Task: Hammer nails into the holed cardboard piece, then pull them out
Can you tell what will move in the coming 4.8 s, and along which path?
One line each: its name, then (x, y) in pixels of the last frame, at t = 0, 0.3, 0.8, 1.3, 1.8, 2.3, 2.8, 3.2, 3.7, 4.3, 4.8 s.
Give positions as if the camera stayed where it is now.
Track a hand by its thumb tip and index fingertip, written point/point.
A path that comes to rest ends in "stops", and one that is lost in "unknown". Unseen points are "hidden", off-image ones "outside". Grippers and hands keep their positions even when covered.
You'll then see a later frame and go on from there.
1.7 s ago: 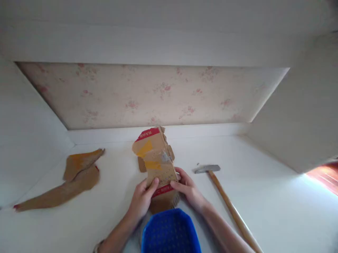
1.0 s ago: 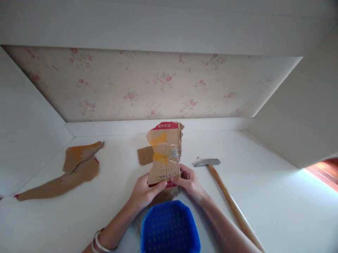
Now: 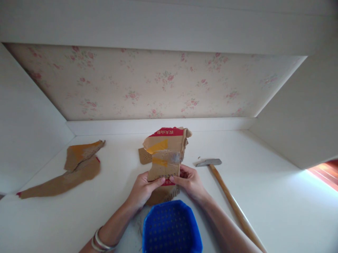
right hand: (170, 180)/(168, 170) (170, 181)/(168, 171) (170, 181)/(167, 169) (170, 181)/(167, 174) (170, 180)/(166, 169) (170, 178)/(167, 171) (172, 174)/(174, 163) (171, 174)/(166, 173) (171, 176)/(167, 174) (169, 179)/(166, 178) (170, 178)/(168, 181)

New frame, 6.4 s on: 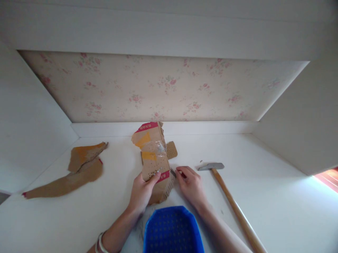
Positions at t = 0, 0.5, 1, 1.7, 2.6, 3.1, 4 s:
holed cardboard piece with red stripes and tape: (155, 162) (165, 166) (166, 167) (156, 164) (147, 159) (152, 161) (164, 173)
blue plastic basket: (173, 233) (173, 233) (173, 233) (173, 233) (173, 233) (173, 233) (173, 243)
thin steel nail: hidden hidden hidden (178, 164) (176, 172) hidden hidden
left hand: (160, 171)/(158, 168) (165, 178)/(167, 175) (165, 181)/(167, 178) (160, 171)/(159, 169) (155, 169)/(154, 164) (158, 172)/(160, 167) (168, 182)/(170, 176)
right hand: (178, 172)/(175, 172) (168, 184)/(160, 178) (167, 184)/(161, 178) (184, 171)/(179, 168) (174, 174)/(173, 173) (180, 169)/(176, 166) (167, 185)/(163, 180)

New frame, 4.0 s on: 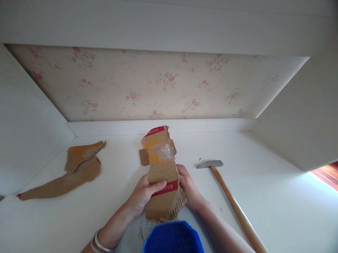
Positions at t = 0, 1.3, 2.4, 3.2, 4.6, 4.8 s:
holed cardboard piece with red stripes and tape: (163, 172) (159, 168) (160, 168) (148, 159) outside outside
left hand: (168, 181)/(169, 175) (165, 176)/(165, 170) (166, 176)/(166, 172) (151, 163)/(156, 160) outside outside
right hand: (166, 184)/(162, 179) (179, 171)/(174, 171) (178, 176)/(171, 174) (179, 172)/(174, 171) (231, 242)/(221, 219) (224, 240)/(216, 216)

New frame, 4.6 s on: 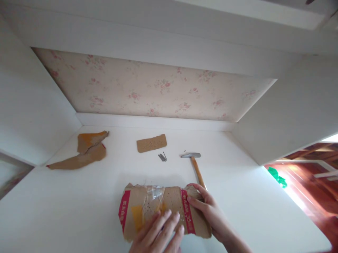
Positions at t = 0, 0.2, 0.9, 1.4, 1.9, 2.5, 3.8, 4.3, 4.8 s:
holed cardboard piece with red stripes and tape: (164, 211) (161, 210) (157, 207) (156, 209) (149, 209) (151, 209) (161, 197) stops
left hand: (177, 241)/(181, 228) (173, 225)/(177, 214) (165, 220)/(174, 211) (162, 224)/(171, 214) (161, 223)/(164, 214) (159, 222)/(167, 214) (174, 210)/(178, 197) stops
right hand: (188, 195)/(187, 186) (185, 194)/(185, 185) (175, 192)/(175, 179) (172, 189)/(176, 199) (165, 187)/(169, 198) (168, 187)/(169, 196) (165, 159)/(164, 155) (166, 163)/(165, 159) (168, 161)/(168, 157)

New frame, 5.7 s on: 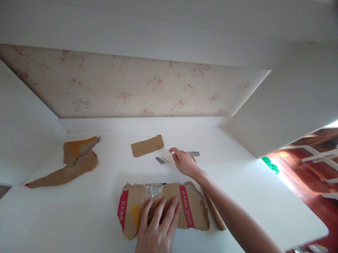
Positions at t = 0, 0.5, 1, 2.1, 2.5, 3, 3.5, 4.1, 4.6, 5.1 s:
thin steel nail: (171, 152) (179, 175) (175, 176) (177, 175) (174, 183) hidden hidden hidden hidden hidden
left hand: (177, 223)/(181, 206) (173, 221)/(180, 207) (170, 224)/(178, 209) (176, 224)/(181, 208) (177, 222)/(182, 208) (178, 223)/(180, 209) (176, 221)/(181, 209) (172, 197)/(170, 190) (171, 192)/(174, 188) (172, 191)/(174, 190)
right hand: (170, 158)/(170, 153) (180, 188)/(177, 185) (177, 187)/(173, 187) (180, 186)/(176, 184) (178, 186)/(173, 187) (175, 188)/(171, 188) (173, 189)/(167, 191) (172, 191)/(163, 192) (174, 190)/(166, 194) (197, 176)/(194, 167)

